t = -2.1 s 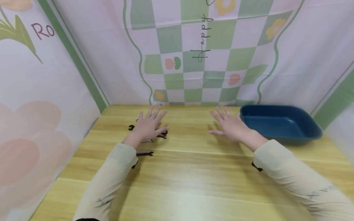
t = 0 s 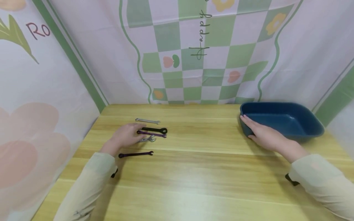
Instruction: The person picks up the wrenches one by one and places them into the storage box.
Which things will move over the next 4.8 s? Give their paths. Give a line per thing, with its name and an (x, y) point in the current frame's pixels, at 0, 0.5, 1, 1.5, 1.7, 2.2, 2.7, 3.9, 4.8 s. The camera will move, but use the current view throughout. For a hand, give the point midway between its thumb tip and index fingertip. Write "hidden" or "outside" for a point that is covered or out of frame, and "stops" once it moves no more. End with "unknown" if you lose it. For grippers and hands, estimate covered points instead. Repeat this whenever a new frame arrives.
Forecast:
dark blue storage box: (281, 122) (277, 122) (274, 123) (271, 123) (270, 123) (265, 124) (258, 124) (243, 125) (232, 124)
left hand: (154, 131) (153, 133) (149, 139) stops
right hand: (251, 127) (248, 128) (245, 128) (242, 129) (241, 130) (235, 130) (229, 130) (216, 129) (206, 129)

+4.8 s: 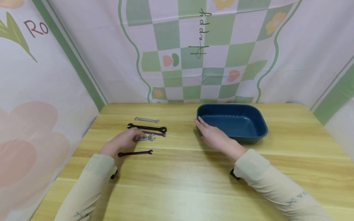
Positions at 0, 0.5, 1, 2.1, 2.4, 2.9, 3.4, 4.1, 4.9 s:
dark blue storage box: (232, 123) (225, 122) (221, 122) (212, 126) (210, 127) stops
right hand: (205, 128) (199, 128) (195, 128) (188, 130) (186, 131) (184, 133) (181, 134) (180, 135) (192, 135)

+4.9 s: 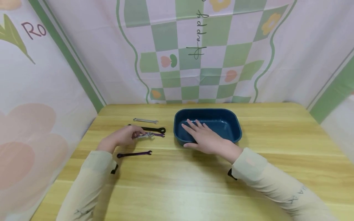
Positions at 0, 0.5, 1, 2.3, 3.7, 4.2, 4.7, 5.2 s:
large silver wrench: (138, 136) (140, 129) (143, 127) (160, 122) (184, 120) (191, 122) (199, 124) (203, 128)
left hand: (147, 138) (147, 132) (150, 129) (167, 123) (190, 121) (197, 123) (204, 125) (210, 129)

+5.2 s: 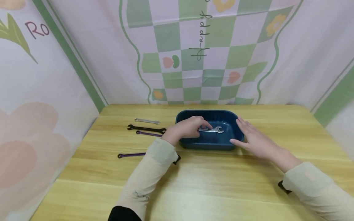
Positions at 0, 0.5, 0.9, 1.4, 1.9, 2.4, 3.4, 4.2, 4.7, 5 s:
large silver wrench: (205, 130) (206, 132) (206, 135) (205, 136) (204, 139) stops
left hand: (212, 131) (213, 133) (214, 136) (214, 137) (214, 139) (214, 140) (214, 138) (215, 136) (214, 128) (209, 123)

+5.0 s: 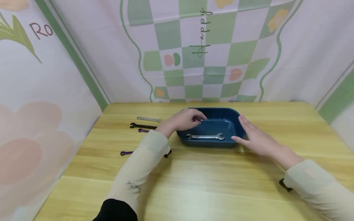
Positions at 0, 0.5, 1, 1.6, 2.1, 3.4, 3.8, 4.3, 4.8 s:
left hand: (211, 121) (199, 117) (189, 117) (179, 121) (174, 126) (159, 127) stops

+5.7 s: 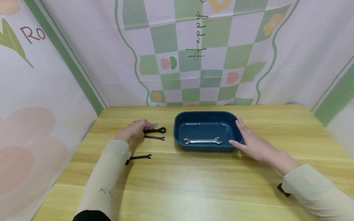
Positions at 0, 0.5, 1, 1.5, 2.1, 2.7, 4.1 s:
large black wrench: (147, 131) (146, 131) (144, 131) (146, 129) (146, 127) (149, 126) (170, 124)
left hand: (155, 132) (154, 132) (152, 132) (156, 130) (155, 129) (155, 126) (175, 124)

